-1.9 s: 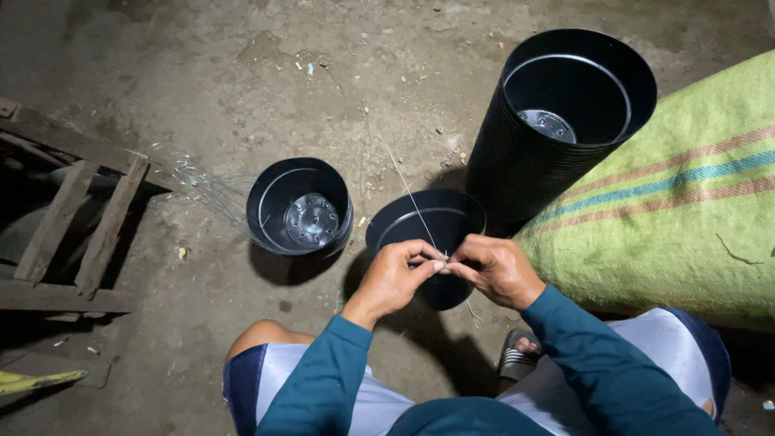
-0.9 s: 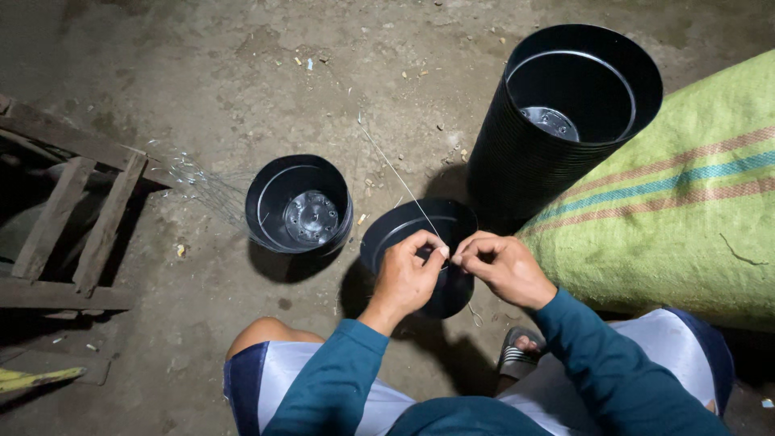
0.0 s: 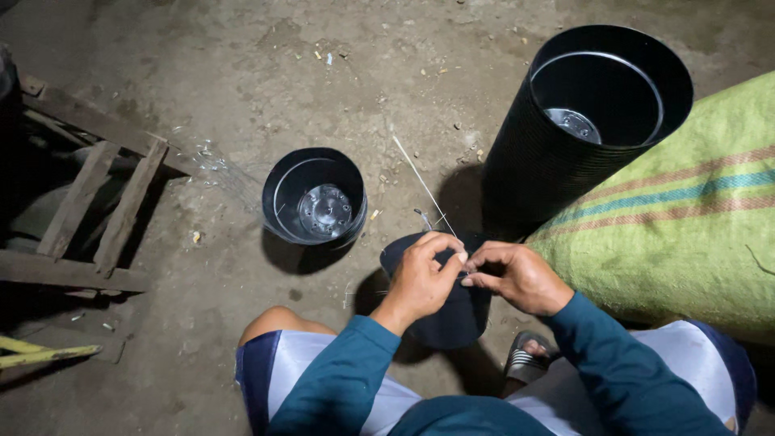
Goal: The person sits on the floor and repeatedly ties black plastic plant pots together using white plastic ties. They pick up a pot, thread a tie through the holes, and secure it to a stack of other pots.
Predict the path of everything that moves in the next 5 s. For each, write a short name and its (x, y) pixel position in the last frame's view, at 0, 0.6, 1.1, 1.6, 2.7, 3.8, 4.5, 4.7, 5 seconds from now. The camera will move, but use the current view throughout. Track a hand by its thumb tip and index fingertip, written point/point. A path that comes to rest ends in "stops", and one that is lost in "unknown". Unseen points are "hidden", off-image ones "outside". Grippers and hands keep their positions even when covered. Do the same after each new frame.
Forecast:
black plastic plant pot: (438, 285) (432, 251) (426, 254) (419, 259) (313, 187) stops
thin wire hanger: (424, 188) (404, 224) (385, 232) (374, 238) (231, 184) (231, 184) hidden hidden hidden
left hand: (460, 255)/(460, 254) (370, 180)/(353, 156) (343, 186)/(355, 182) (347, 177)/(367, 170) (138, 228)/(140, 191) (177, 213)/(169, 182) (290, 184)/(275, 156) (317, 186)/(302, 155) (357, 188)/(345, 163)
right hand: (469, 285)/(468, 273) (458, 296)/(462, 286) (453, 292)/(457, 282) (446, 305)/(448, 295) (304, 234)/(303, 227) (407, 199)/(410, 193) (443, 301)/(433, 293) (444, 304)/(435, 300) (445, 314)/(434, 305)

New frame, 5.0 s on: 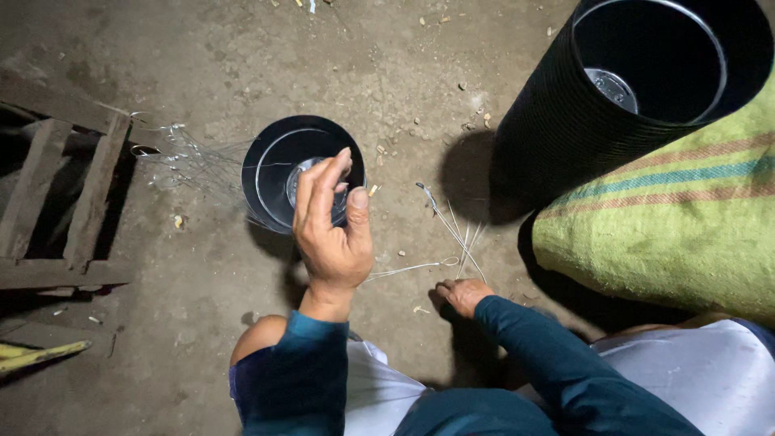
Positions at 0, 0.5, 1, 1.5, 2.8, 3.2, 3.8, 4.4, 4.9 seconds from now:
thin wire hanger: (469, 246) (472, 239) (492, 218) (504, 268) (519, 278) (521, 277) (461, 232) (499, 220) (677, 150)
left hand: (362, 186)/(346, 152) (392, 192)/(383, 169) (480, 235)/(472, 213) (487, 241)/(490, 240) (484, 249)/(489, 239) (487, 248)/(493, 241) (397, 172)/(396, 169) (402, 173)/(401, 160) (664, 214)/(687, 184)
right hand: (449, 298)/(438, 287) (448, 289)/(433, 280) (507, 180)/(510, 177) (508, 218)/(497, 218) (504, 242)/(504, 247) (511, 242)/(510, 238) (496, 286)/(496, 288) (538, 261)/(531, 252) (664, 142)/(672, 120)

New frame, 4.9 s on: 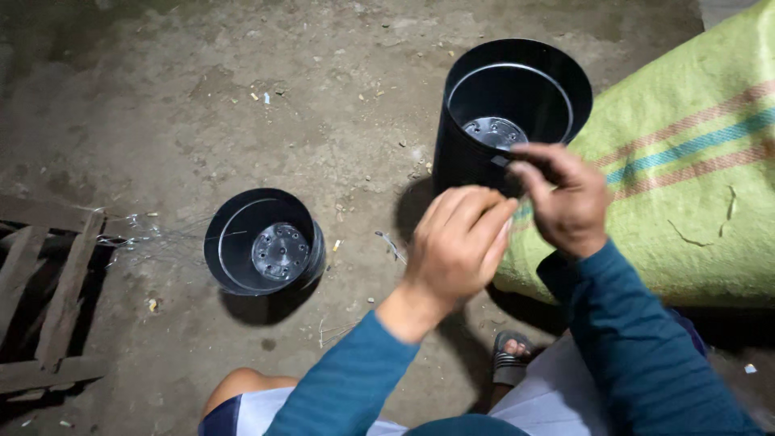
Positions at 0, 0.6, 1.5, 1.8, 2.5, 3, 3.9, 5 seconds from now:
black plastic plant pot: (516, 99) (510, 101) (415, 237) (410, 281) (396, 284) (408, 296) (388, 258) (396, 280)
thin wire hanger: (488, 186) (648, 86) (371, 51) (356, 102) (352, 134) (353, 159) (377, 197) (389, 169)
left hand: (509, 222)/(513, 198) (537, 149)/(525, 154) (393, 211)/(390, 207) (382, 238)/(390, 233) (386, 248)/(388, 242) (406, 254)/(408, 246) (414, 272)/(413, 269) (418, 268)/(415, 266)
right hand: (517, 168)/(516, 151) (603, 128)/(610, 112) (452, 212)/(450, 192) (410, 246)/(408, 227) (413, 250)/(410, 230) (408, 268)/(408, 248) (422, 282)/(426, 264) (416, 274)/(429, 268)

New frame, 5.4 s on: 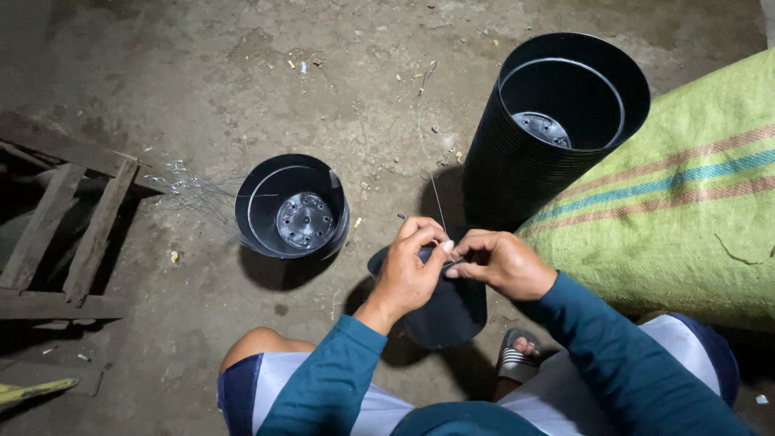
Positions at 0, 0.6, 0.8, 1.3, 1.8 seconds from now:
black plastic plant pot: (436, 291) (433, 279) (439, 272) (439, 284) (461, 280)
thin wire hanger: (427, 151) (436, 170) (454, 153) (458, 118) (403, 143)
left hand: (447, 246)/(444, 243) (458, 254)/(454, 251) (404, 210)/(379, 196) (398, 228)/(396, 232) (403, 274)/(408, 284)
right hand: (454, 272)/(455, 261) (461, 284)/(465, 274) (470, 284)/(476, 277) (503, 271)/(510, 265) (527, 211)/(516, 212)

